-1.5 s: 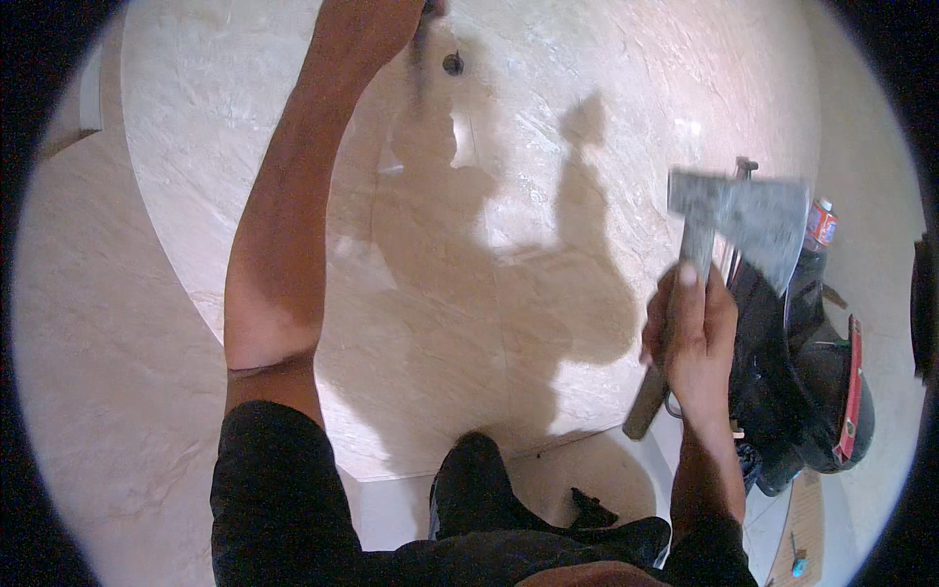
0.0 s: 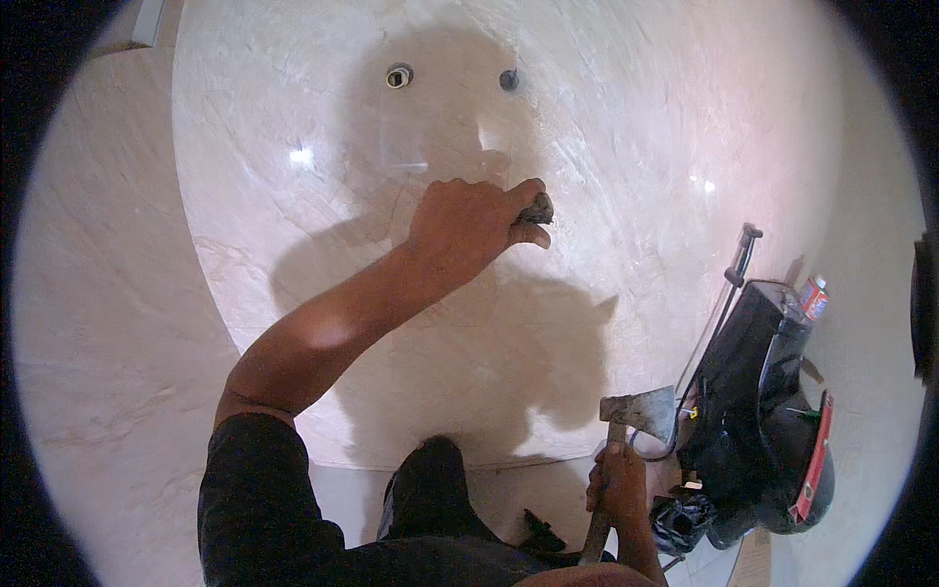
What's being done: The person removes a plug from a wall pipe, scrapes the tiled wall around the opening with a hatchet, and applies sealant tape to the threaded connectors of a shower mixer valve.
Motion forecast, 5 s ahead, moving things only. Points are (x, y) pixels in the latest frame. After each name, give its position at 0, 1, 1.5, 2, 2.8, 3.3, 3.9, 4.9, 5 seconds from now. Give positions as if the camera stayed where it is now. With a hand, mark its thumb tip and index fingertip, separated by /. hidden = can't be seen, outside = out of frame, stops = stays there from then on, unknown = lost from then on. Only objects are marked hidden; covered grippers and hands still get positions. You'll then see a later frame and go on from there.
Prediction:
hatchet with wooden handle: (618, 437) (601, 422) (609, 282) (584, 177) (675, 189) (620, 129) (711, 194) outside outside
steel chisel: (536, 211) (537, 140) (524, 141) (524, 120) (528, 59) (554, 75) hidden hidden hidden
left hand: (536, 241)/(524, 199) (531, 151)/(551, 137) (523, 138)/(537, 131) (520, 127)/(542, 112) (504, 68)/(511, 54) (550, 85)/(543, 74) outside/(538, 6) (518, 208)/(524, 191) (511, 263)/(518, 246)
right hand: (616, 441)/(603, 460) (596, 430)/(582, 448) (586, 296)/(582, 305) (546, 192)/(558, 188) (655, 191)/(625, 221) (591, 141)/(589, 163) (691, 201)/(656, 224) outside outside

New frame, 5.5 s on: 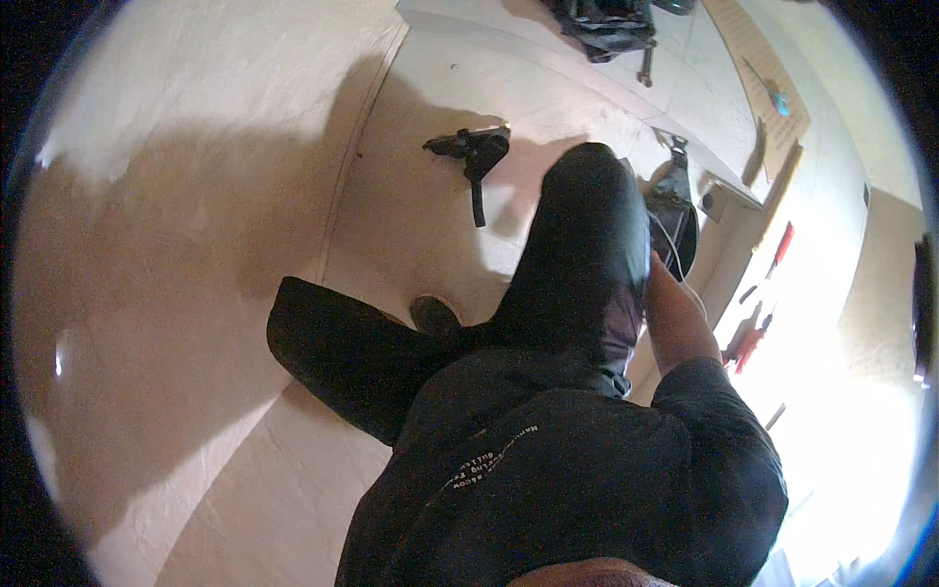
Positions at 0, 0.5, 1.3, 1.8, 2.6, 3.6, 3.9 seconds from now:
hatchet with wooden handle: (609, 217) (485, 166) stops
black shower mixer valve: (471, 147) (471, 147) (470, 145) (443, 158) (392, 219) (385, 237) (372, 233)
short beige pipe plug: hidden hidden hidden (325, 126) (368, 139) (384, 134) (375, 119)
left hand: (205, 316)/(199, 295) (344, 211)/(337, 210) (425, 210)/(411, 213) (324, 128)/(325, 122) (358, 141)/(358, 125) (356, 124)/(373, 118) (326, 112)/(360, 98)
right hand: (606, 209)/(610, 216) (603, 211)/(616, 219) (494, 122)/(504, 148) (477, 133)/(485, 130) (447, 202)/(449, 158) (444, 202)/(443, 174) (436, 196)/(433, 162)

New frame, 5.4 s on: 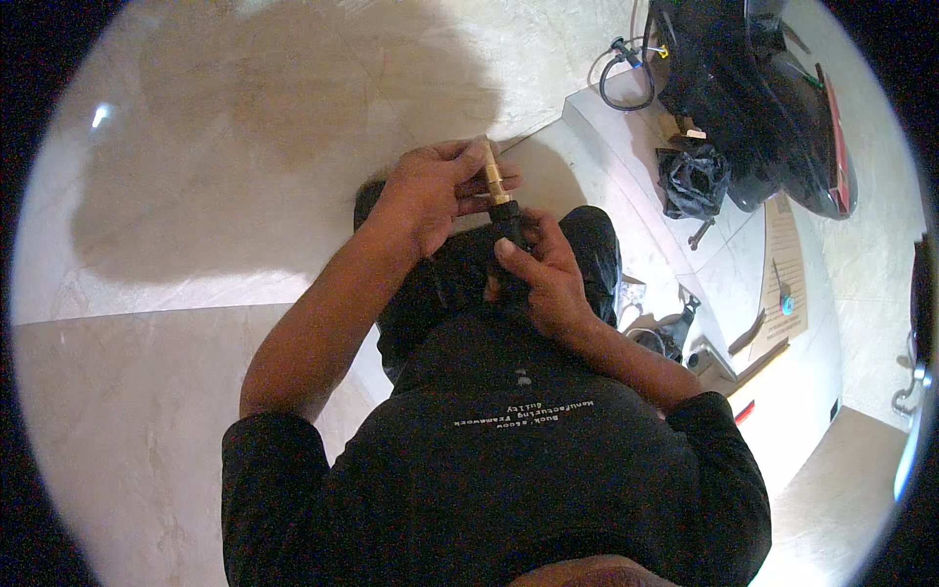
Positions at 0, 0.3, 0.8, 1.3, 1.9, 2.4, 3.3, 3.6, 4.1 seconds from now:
hatchet with wooden handle: (629, 287) (629, 287) (629, 287) (629, 287) (629, 287) (629, 287) (580, 197) (486, 196) (476, 204)
black shower mixer valve: (472, 249) (456, 239) (401, 207) (388, 265) (414, 266) (374, 239) (390, 265) stops
short beige pipe plug: (487, 153) (474, 149) (432, 99) (404, 206) (435, 226) (385, 212) (445, 220) (444, 219) hidden
left hand: (478, 140)/(495, 153) (475, 149)/(487, 161) (438, 116)/(446, 127) (410, 218)/(417, 210) (439, 232)/(447, 220) (401, 214)/(413, 208) (447, 228)/(443, 212) stops
right hand: (500, 243)/(504, 215) (489, 226)/(485, 210) (437, 210)/(433, 160) (414, 260)/(407, 218) (439, 258)/(432, 221) (633, 289)/(644, 295) (581, 232)/(581, 210) (515, 229)/(508, 200) (513, 230)/(504, 206)

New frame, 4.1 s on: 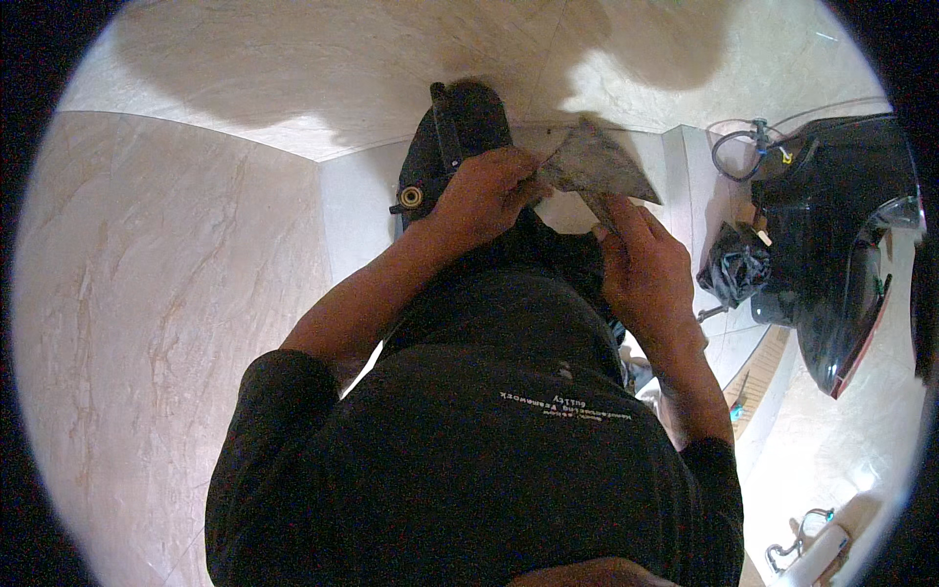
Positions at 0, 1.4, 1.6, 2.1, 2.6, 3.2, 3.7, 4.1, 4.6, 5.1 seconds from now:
hatchet with wooden handle: (602, 195) (667, 215) (618, 190) (612, 185) (667, 296) (623, 316) hidden hidden hidden hidden
black shower mixer valve: (448, 183) (450, 170) (444, 168) (446, 167) (500, 157) (570, 213) (626, 167) (679, 144) hidden hidden
short beige pipe plug: hidden (547, 170) (545, 163) (543, 155) (515, 43) (597, 59) (670, 31) (724, 48) hidden hidden
left hand: (543, 183)/(536, 173) (550, 193)/(545, 166) (548, 186)/(544, 157) (552, 177)/(549, 152) (553, 90)/(545, 84) (643, 128)/(634, 116) (708, 66)/(705, 105) (749, 70)/(728, 110) unknown
right hand: (611, 237)/(615, 209) (624, 235)/(631, 214) (623, 234)/(623, 205) (621, 221)/(624, 192) (662, 279)/(661, 287) (648, 302)/(657, 300) (706, 220)/(686, 167) (766, 214)/(736, 175) unknown

